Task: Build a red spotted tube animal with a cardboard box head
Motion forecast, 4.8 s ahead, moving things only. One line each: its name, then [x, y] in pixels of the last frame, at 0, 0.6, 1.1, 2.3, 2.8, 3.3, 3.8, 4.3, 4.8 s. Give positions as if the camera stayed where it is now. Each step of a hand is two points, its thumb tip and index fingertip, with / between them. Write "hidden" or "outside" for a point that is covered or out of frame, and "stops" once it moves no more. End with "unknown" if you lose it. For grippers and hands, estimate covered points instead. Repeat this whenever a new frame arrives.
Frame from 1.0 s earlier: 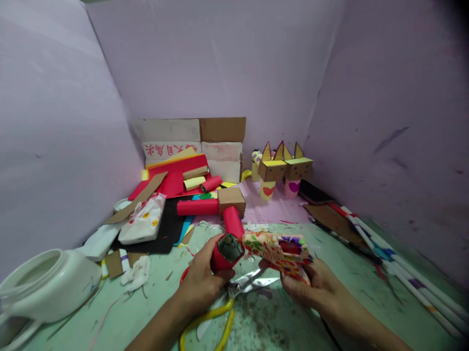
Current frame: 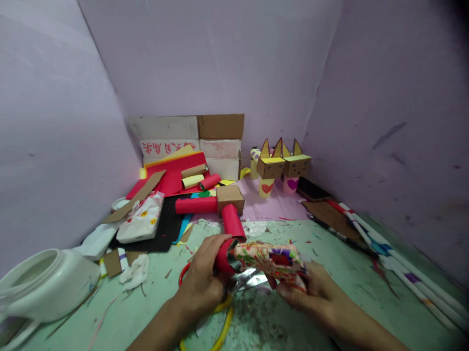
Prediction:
red paper-covered tube: [225, 256] [226, 255] [228, 254] [225, 253] [218, 243] stops
colorful patterned hot glue gun: [268, 260] [271, 255] [274, 253] [269, 263] [293, 235] [275, 250] [272, 255] [274, 252] [275, 251]
left hand: [228, 269]/[236, 239] [227, 267]/[236, 238] [227, 263]/[233, 237] [223, 265]/[231, 236] [222, 259]/[221, 229] [220, 259]/[221, 230] [221, 257]/[220, 228] [218, 258]/[220, 228] [219, 261]/[221, 229]
right hand: [273, 285]/[269, 290] [272, 278]/[270, 281] [275, 274]/[272, 275] [272, 286]/[267, 288] [289, 257]/[275, 249] [276, 275]/[274, 274] [274, 282]/[278, 284] [274, 276]/[282, 280] [275, 275]/[283, 280]

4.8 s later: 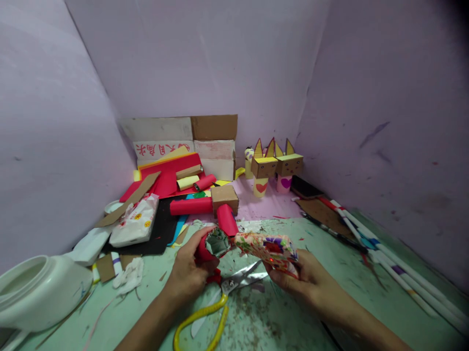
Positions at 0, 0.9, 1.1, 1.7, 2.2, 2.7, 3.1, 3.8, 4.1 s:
red paper-covered tube: [213, 245] [216, 249] [217, 251] [211, 243] [211, 243] [211, 244] [200, 238] [177, 239] [177, 241]
colorful patterned hot glue gun: [267, 250] [268, 249] [267, 249] [265, 253] [262, 258] [259, 263] [265, 218] [243, 221] [243, 221]
left hand: [213, 261]/[216, 230] [214, 264]/[220, 233] [214, 265]/[221, 234] [212, 255]/[211, 227] [213, 254]/[212, 228] [215, 258]/[212, 228] [208, 244]/[202, 226] [182, 242]/[179, 226] [182, 241]/[178, 227]
right hand: [267, 273]/[275, 278] [265, 274]/[273, 275] [265, 270]/[272, 274] [266, 276]/[264, 277] [264, 282]/[255, 280] [266, 290]/[260, 290] [269, 224]/[280, 237] [226, 188]/[234, 202] [217, 196]/[224, 201]

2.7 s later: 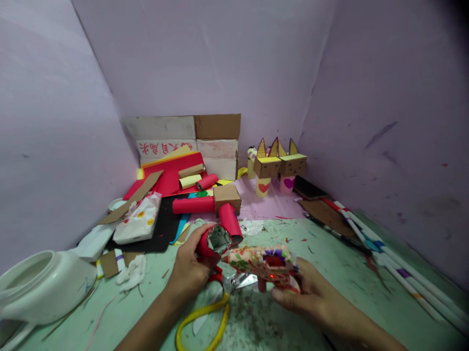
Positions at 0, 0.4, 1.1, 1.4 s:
red paper-covered tube: [213, 243] [202, 237] [179, 237] [180, 239]
colorful patterned hot glue gun: [262, 263] [268, 218] [246, 221] [246, 221]
left hand: [217, 257]/[214, 228] [210, 242]/[205, 224] [185, 240]/[182, 224] [185, 239]/[181, 225]
right hand: [269, 290]/[263, 289] [272, 224]/[282, 237] [229, 187]/[236, 202] [220, 195]/[226, 200]

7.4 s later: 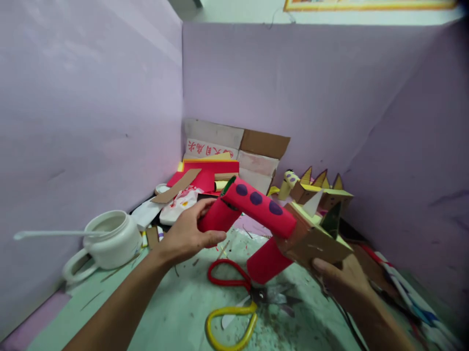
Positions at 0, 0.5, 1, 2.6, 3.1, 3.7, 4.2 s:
red paper-covered tube: [219, 216] [255, 199] [276, 216] [275, 208] [255, 220] [238, 214] [251, 169]
red spotted tube animal with cardboard box head: [301, 234] [252, 282] [270, 284] [230, 273] [243, 271] [207, 251] [240, 216]
left hand: [228, 235]/[222, 206] [255, 210]/[250, 194] [280, 224]/[275, 213] [285, 230]/[269, 187] [268, 230]/[250, 207] [251, 223]/[232, 201] [268, 183]/[242, 152]
right hand: [309, 256]/[300, 232] [267, 318]/[242, 269] unknown

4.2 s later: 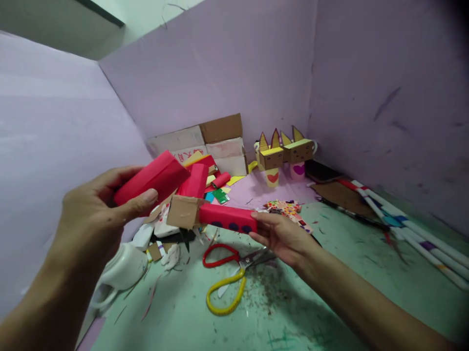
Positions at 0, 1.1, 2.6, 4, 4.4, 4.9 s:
red paper-covered tube: [152, 181] [208, 206] [228, 215] [234, 217] stops
red spotted tube animal with cardboard box head: [189, 212] [240, 207] [178, 194] [187, 196] stops
left hand: [162, 188]/[148, 169] [212, 214]/[210, 193] [228, 219]/[227, 207] [234, 217]/[235, 209] [234, 219]/[235, 211] [233, 220]/[235, 213]
right hand: [251, 213]/[256, 213] [247, 213]/[246, 205] [264, 208]/[236, 217] stops

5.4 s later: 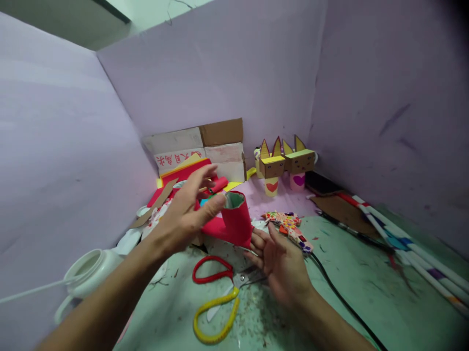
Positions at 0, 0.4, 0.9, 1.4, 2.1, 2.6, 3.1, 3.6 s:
red paper-covered tube: [237, 217] [238, 216] [227, 224] [202, 248] [177, 262] [163, 259] [207, 246] [209, 238]
red spotted tube animal with cardboard box head: [212, 227] [191, 225] [183, 208] [208, 206] [231, 216] [214, 204] [246, 211] [253, 207]
left hand: [226, 192]/[222, 168] [224, 246]/[226, 247] [205, 222]/[213, 215] [204, 226]/[217, 229] [212, 232]/[234, 253] [200, 225]/[221, 246] [210, 226]/[213, 238] [231, 257]/[209, 225]
right hand: [264, 221]/[247, 226] [263, 222]/[248, 226] [244, 241]/[239, 240] [239, 226]/[243, 211] [250, 219]/[247, 214] [232, 232]/[229, 247] [240, 224]/[233, 234] [248, 216]/[234, 221]

